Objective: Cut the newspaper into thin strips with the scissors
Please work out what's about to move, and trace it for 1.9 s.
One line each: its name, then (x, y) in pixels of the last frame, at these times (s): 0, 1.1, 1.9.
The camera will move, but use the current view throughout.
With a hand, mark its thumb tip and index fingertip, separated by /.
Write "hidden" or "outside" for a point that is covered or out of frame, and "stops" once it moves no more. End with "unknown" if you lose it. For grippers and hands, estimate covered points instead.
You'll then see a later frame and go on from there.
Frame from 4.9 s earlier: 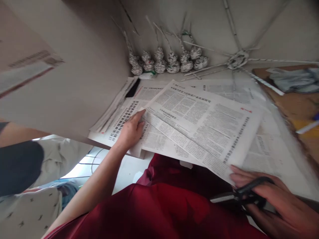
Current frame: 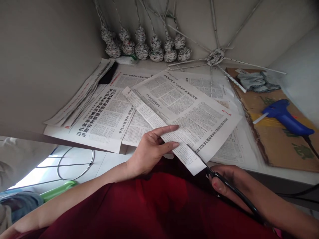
newspaper sheet: (183, 114) (192, 122) (193, 123)
left hand: (183, 144)/(179, 128) (190, 155)/(187, 135) (191, 158)/(189, 137)
right hand: (203, 185)/(214, 192) (204, 176)/(207, 184) (207, 173)/(202, 178)

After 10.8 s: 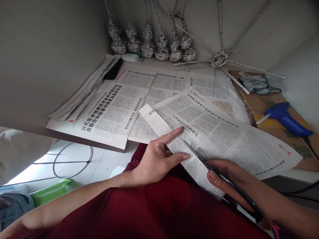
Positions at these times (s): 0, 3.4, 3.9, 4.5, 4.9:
black-handled scissors: (217, 174) (205, 163) (203, 162) (195, 156) (195, 155)
newspaper sheet: (219, 136) (217, 137) (213, 136) (206, 131) (204, 129)
left hand: (192, 157)/(183, 127) (174, 142)/(162, 112) (173, 143)/(162, 113) (171, 142)/(160, 112) (162, 135)/(159, 116)
right hand: (202, 171)/(205, 182) (192, 171)/(194, 174) (189, 168)/(195, 173) (183, 165)/(192, 168) (183, 164)/(192, 168)

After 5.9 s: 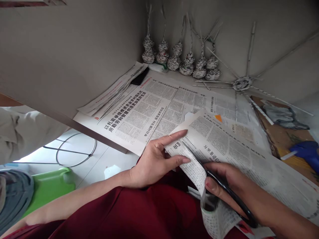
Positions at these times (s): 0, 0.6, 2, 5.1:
black-handled scissors: (213, 177) (211, 176) (202, 175) hidden
newspaper sheet: (239, 161) (238, 158) (228, 159) hidden
left hand: (192, 163)/(187, 132) (187, 154)/(186, 136) (179, 168)/(190, 140) (229, 116)/(218, 116)
right hand: (196, 187)/(202, 190) (196, 185)/(207, 190) (188, 186)/(198, 189) unknown

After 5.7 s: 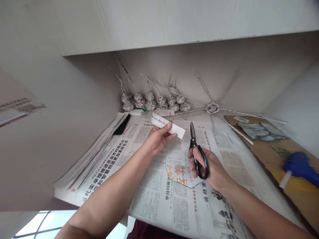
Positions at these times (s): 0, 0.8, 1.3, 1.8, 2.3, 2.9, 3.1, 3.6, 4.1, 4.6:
black-handled scissors: (196, 151) (190, 166) (190, 164) (190, 163) (190, 165) (193, 163) (194, 160) (196, 158) (194, 161) (194, 160)
right hand: (192, 147)/(190, 157) (183, 162)/(186, 172) (183, 160)/(186, 172) (183, 161)/(186, 172) (183, 162)/(186, 173) (189, 156)/(184, 170) (193, 153)/(183, 167) (201, 149)/(186, 168) (192, 153)/(190, 172) (192, 154)/(187, 173)

